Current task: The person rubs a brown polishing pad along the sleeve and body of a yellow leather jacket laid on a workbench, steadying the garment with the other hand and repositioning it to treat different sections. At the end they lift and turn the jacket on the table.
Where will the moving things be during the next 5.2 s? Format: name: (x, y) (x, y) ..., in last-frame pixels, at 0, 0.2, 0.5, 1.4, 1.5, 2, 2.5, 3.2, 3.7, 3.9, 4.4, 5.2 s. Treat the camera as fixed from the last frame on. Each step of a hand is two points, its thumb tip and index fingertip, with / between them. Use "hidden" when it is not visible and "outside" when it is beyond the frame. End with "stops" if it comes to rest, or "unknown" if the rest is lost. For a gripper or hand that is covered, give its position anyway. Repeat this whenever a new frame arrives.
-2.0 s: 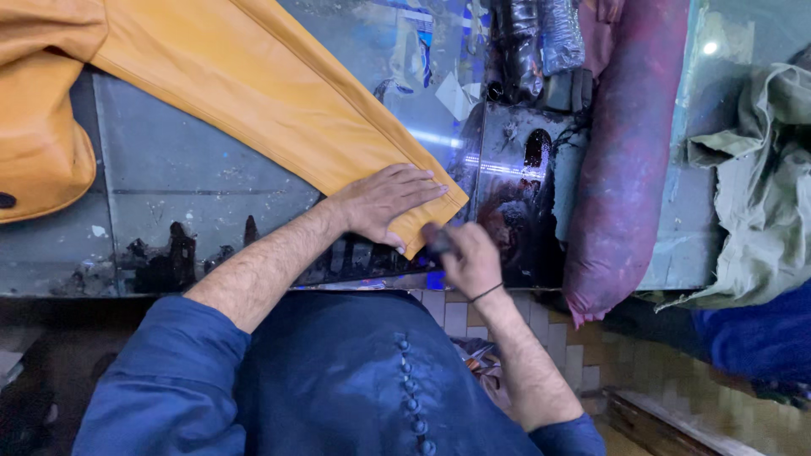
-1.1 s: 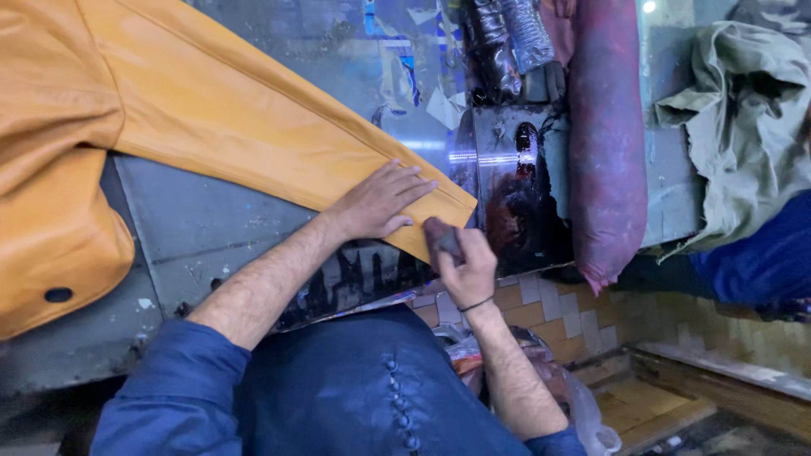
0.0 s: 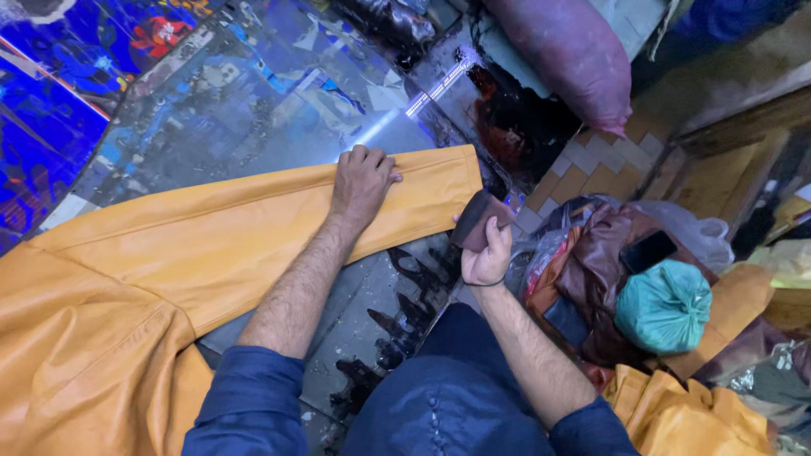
brown polishing pad: (480, 219) (479, 218) (471, 222) (467, 223) (465, 221) (475, 204) (444, 215) (481, 172) (470, 201) (476, 192) (475, 191) (469, 191)
left hand: (403, 180)/(394, 158) (380, 195)/(370, 174) (377, 189)/(364, 179) (413, 178)/(406, 164) (426, 180)/(416, 164) (421, 177)/(420, 161) (416, 176)/(415, 135) (419, 171)/(413, 123) (391, 195)/(396, 141) (389, 198)/(385, 164) (377, 188)/(366, 184) (384, 193)/(374, 184)
right hand: (495, 215)/(491, 197) (490, 213)/(482, 197) (484, 218)/(478, 201) (476, 218)/(477, 201) (477, 217)/(477, 200) (490, 197)/(480, 179) (447, 222)/(457, 212) (468, 180)/(478, 169) (471, 199)/(484, 198) (481, 185)/(489, 171) (485, 181)/(492, 163) (474, 188)/(482, 173)

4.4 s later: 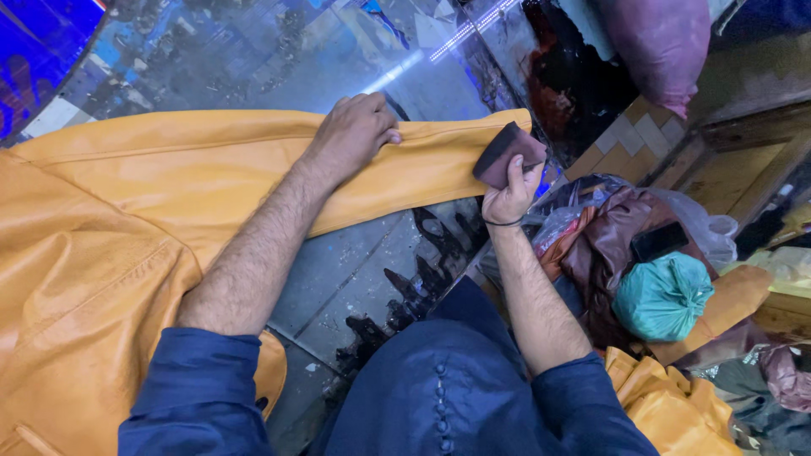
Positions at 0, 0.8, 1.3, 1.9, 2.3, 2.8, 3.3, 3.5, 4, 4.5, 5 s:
brown polishing pad: (508, 155) (501, 154) (437, 156) (439, 150) (407, 151) (507, 129) (375, 196) (485, 159) (414, 163) (477, 192) (443, 136)
left hand: (402, 139)/(390, 133) (410, 146)/(399, 134) (413, 137)/(403, 129) (394, 138)/(398, 112) (379, 132)/(386, 73) (381, 144)/(393, 111) (372, 217)/(358, 136) (378, 223)/(363, 139) (377, 224)/(367, 140) stops
right hand: (522, 145)/(532, 126) (509, 151)/(519, 136) (449, 157)/(460, 140) (439, 156)/(449, 136) (419, 155)/(422, 133) (500, 131)/(517, 119) (405, 207)/(388, 190) (482, 181)/(467, 161) (431, 177)/(419, 160) (500, 202)/(492, 182) (448, 152)/(440, 134)

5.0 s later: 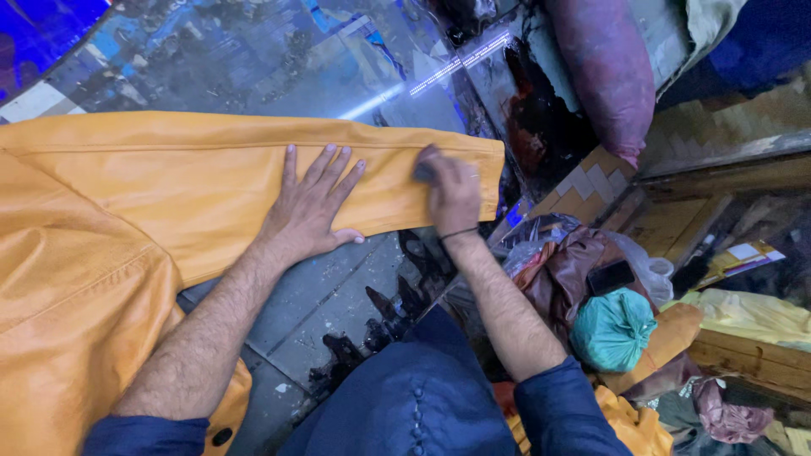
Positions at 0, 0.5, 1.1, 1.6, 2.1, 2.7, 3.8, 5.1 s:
brown polishing pad: (428, 165) (481, 161) (361, 190) (407, 172) (432, 190) (378, 187) (340, 186) (382, 198)
yellow leather jacket: (133, 231) (116, 233) (113, 223) (114, 218) (108, 214) (120, 212) (94, 209) (38, 225)
left hand: (362, 243)/(360, 162) (327, 149)/(318, 116) (341, 128)/(328, 134) (342, 131)/(329, 140) (341, 170)/(339, 140) (341, 148)/(335, 154) (327, 144)/(331, 119) (341, 139)/(345, 97)
right hand: (431, 181)/(425, 163) (471, 171)/(476, 156) (378, 198)/(379, 175) (398, 168)/(407, 158) (431, 186)/(441, 177) (383, 186)/(394, 172) (352, 188)/(363, 173) (387, 216)/(381, 197)

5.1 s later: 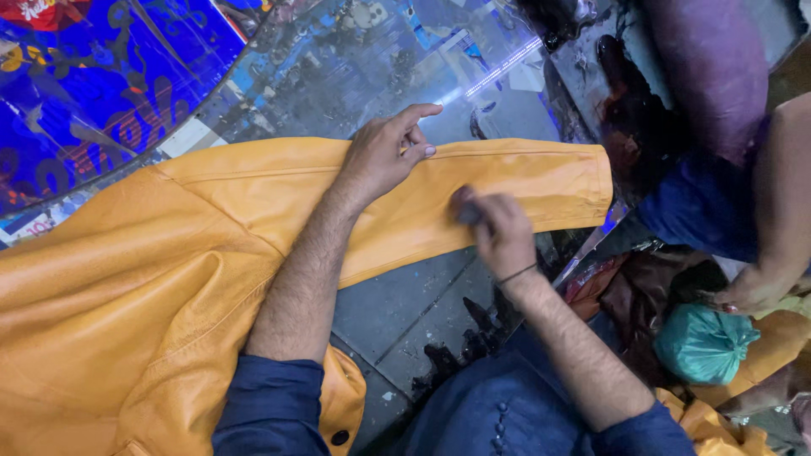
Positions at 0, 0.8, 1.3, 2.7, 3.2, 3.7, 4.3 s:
brown polishing pad: (466, 206) (521, 206) (465, 190) (484, 243) (501, 229) (490, 244) (481, 241)
yellow leather jacket: (234, 253) (327, 217) (327, 160) (634, 280) stops
left hand: (430, 150)/(436, 109) (422, 155)/(427, 113) (417, 166)/(419, 123) (446, 131)/(446, 98) unknown
right hand: (471, 224)/(466, 206) (519, 223)/(512, 202) (485, 210)/(474, 184) (487, 236)/(491, 218) (493, 217)/(505, 188) (495, 235)/(498, 213) (489, 236)/(489, 219)

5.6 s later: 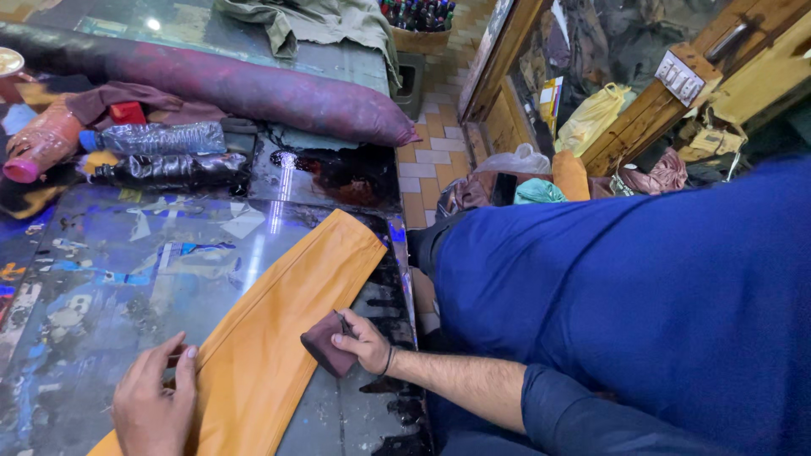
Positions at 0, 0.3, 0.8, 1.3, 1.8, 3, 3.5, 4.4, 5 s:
brown polishing pad: (329, 343) (331, 342) (337, 335) (287, 143) (331, 145) (359, 172) (313, 292) (302, 294) (256, 386)
yellow leather jacket: (253, 370) (253, 370) (253, 370) (253, 370) (253, 370) outside outside outside outside
left hand: (190, 351)/(181, 340) (192, 349)/(183, 335) (193, 350)/(183, 337) (190, 362)/(182, 355) (191, 365)/(183, 358) (176, 388)/(162, 391) (159, 401)/(137, 406) (168, 401)/(165, 408) (160, 395)/(173, 403)
right hand: (336, 338)/(327, 325) (336, 337)/(327, 325) (341, 321)/(329, 303) (285, 149)/(279, 134) (331, 150)/(328, 137) (348, 172)/(349, 169) (316, 273)/(306, 260) (296, 278)/(287, 266) (264, 393)/(250, 377)

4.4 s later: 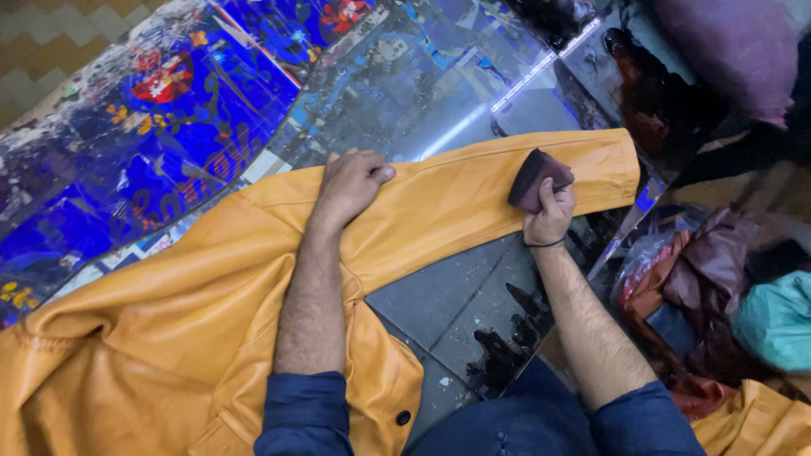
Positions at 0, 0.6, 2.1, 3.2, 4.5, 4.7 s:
brown polishing pad: (539, 180) (449, 216) (476, 190) (459, 216) (382, 248) (368, 230)
yellow leather jacket: (279, 269) (282, 265) (287, 260) (277, 296) (286, 299) (284, 295)
left hand: (392, 171)/(385, 174) (392, 162)/(392, 175) (386, 162)/(385, 176) (354, 168)/(343, 172) (342, 185)/(339, 191) (341, 174)/(338, 193)
right hand: (549, 163)/(550, 147) (448, 226)/(453, 205) (447, 217)/(449, 196) (457, 209)/(457, 194) (392, 248)/(396, 228) (376, 234)/(377, 215)

